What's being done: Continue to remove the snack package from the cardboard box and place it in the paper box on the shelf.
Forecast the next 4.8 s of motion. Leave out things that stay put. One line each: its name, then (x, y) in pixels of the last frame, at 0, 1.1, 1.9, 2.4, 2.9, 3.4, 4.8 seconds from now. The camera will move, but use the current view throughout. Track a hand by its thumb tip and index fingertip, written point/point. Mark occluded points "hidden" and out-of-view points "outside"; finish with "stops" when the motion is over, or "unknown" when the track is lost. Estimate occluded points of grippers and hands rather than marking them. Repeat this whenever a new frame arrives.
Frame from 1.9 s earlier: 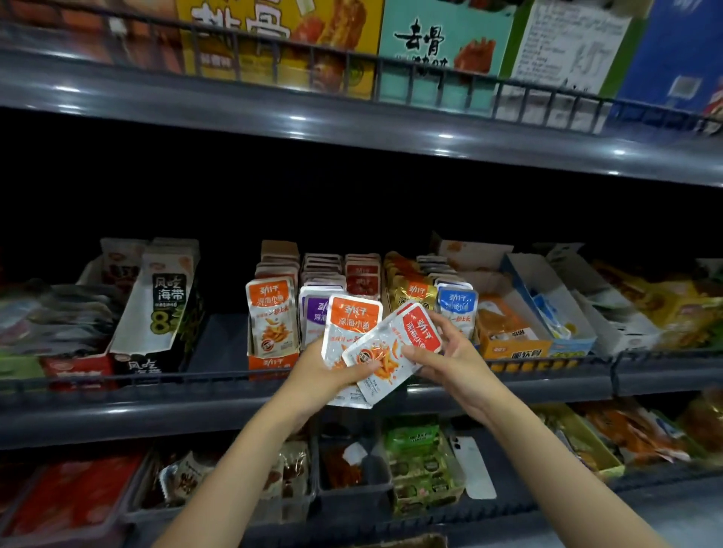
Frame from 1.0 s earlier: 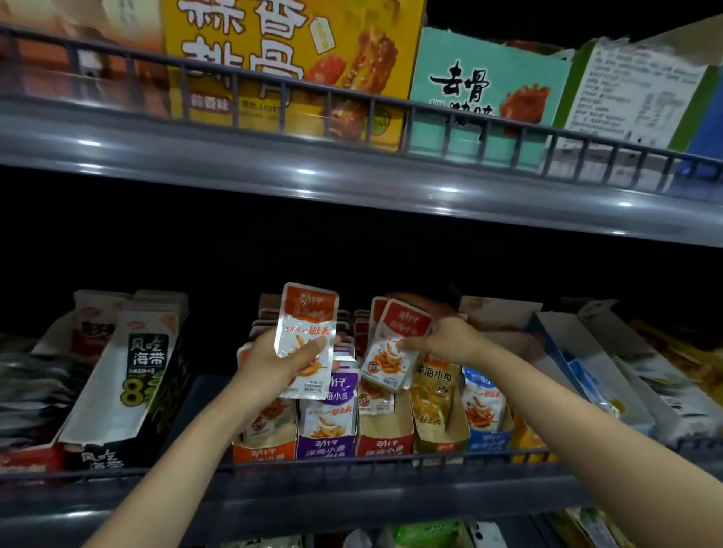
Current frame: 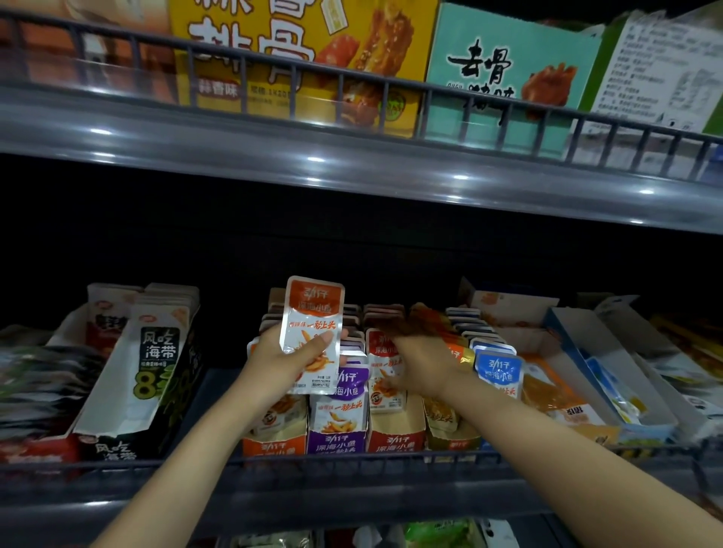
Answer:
orange and white snack packet: (312, 333) (292, 340) (282, 386) stops
left hand: (330, 330)/(331, 321) (258, 409)/(229, 341) (278, 441)/(247, 359) (279, 466)/(256, 379) outside outside outside
right hand: (378, 376)/(380, 344) (293, 318)/(293, 292) (274, 361)/(266, 337) (347, 395)/(346, 332) outside outside outside

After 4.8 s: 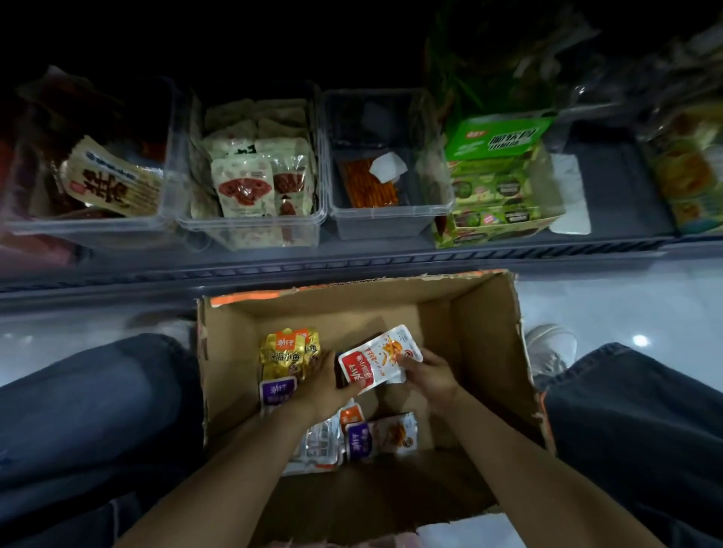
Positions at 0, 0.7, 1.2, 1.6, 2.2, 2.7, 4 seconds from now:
red and white snack packet: (380, 358) (429, 343) (547, 292) hidden hidden hidden hidden
blue and white snack packet: hidden (373, 310) (463, 84) hidden hidden hidden hidden
left hand: (366, 379)/(341, 349) (400, 346)/(383, 323) (527, 148)/(517, 127) unknown
right hand: (396, 363)/(396, 359) (447, 376)/(445, 346) (574, 219)/(602, 69) unknown

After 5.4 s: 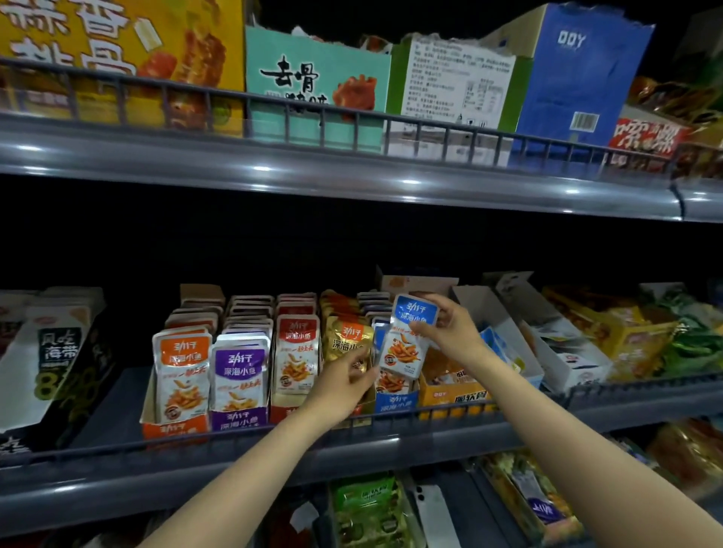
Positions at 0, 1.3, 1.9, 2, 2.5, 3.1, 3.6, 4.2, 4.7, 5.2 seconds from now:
blue and white snack packet: (408, 336) (394, 361) stops
left hand: (380, 364)/(370, 338) (348, 438)/(340, 386) outside outside outside outside outside outside outside outside/(326, 513)
right hand: (412, 326)/(414, 300) (395, 412)/(397, 355) outside outside outside outside outside outside outside (315, 530)/(337, 474)

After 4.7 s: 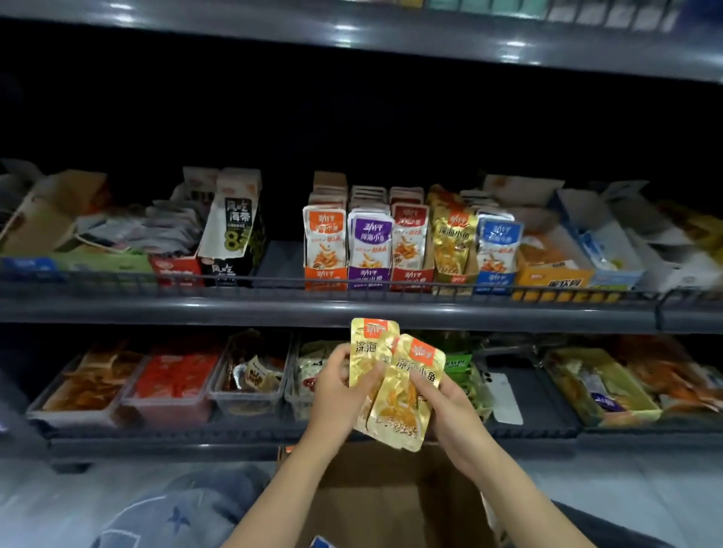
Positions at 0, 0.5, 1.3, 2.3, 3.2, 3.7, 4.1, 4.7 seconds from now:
bunch of gold snack packets: (394, 384) (450, 347) (495, 266) (455, 236) stops
left hand: (385, 360)/(375, 349) (455, 347)/(453, 325) (479, 266)/(487, 268) (450, 257)/(438, 218) (452, 254)/(440, 217) (463, 277)/(445, 225) (407, 397)/(398, 352) (341, 519)/(328, 491)
right hand: (410, 371)/(401, 364) (448, 331)/(456, 308) (496, 270)/(501, 229) (449, 238)/(452, 200) (453, 254)/(445, 202) (475, 267)/(474, 216) (457, 399)/(456, 351) (403, 528)/(410, 503)

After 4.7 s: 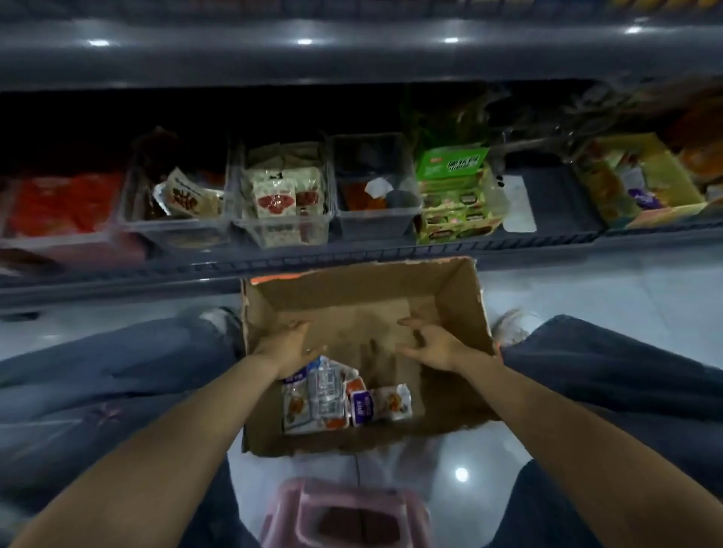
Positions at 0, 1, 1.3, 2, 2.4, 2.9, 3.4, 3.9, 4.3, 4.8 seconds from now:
purple and white snack packet: (381, 403) (379, 403) (379, 361) (380, 315) (386, 278) (376, 177) (345, 16) outside outside outside
purple and white snack packet: (297, 400) (297, 400) (315, 373) (349, 291) (369, 276) (353, 162) outside hidden outside outside
left hand: (325, 346)/(309, 321) (306, 373)/(298, 374) (315, 356)/(311, 355) (364, 294)/(352, 280) (373, 239)/(365, 216) (363, 193)/(368, 169) outside/(313, 11) outside outside outside
right hand: (394, 349)/(400, 324) (374, 393)/(375, 394) (383, 348)/(383, 352) (381, 294)/(385, 296) (388, 261)/(404, 209) (385, 147)/(408, 67) outside outside outside outside

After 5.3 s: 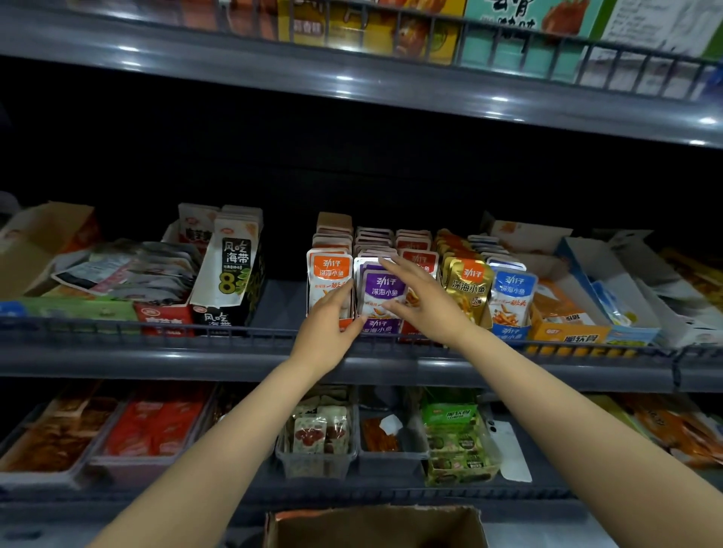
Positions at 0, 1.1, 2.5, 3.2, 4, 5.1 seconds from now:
red and silver snack packets: outside outside outside outside outside (362, 464)
left hand: (368, 311)/(357, 275) (298, 547)/(283, 500) outside/(265, 536) outside/(266, 544) outside (356, 434)/(347, 427)
right hand: (384, 302)/(383, 257) outside/(372, 510) outside outside outside (358, 514)/(358, 435)

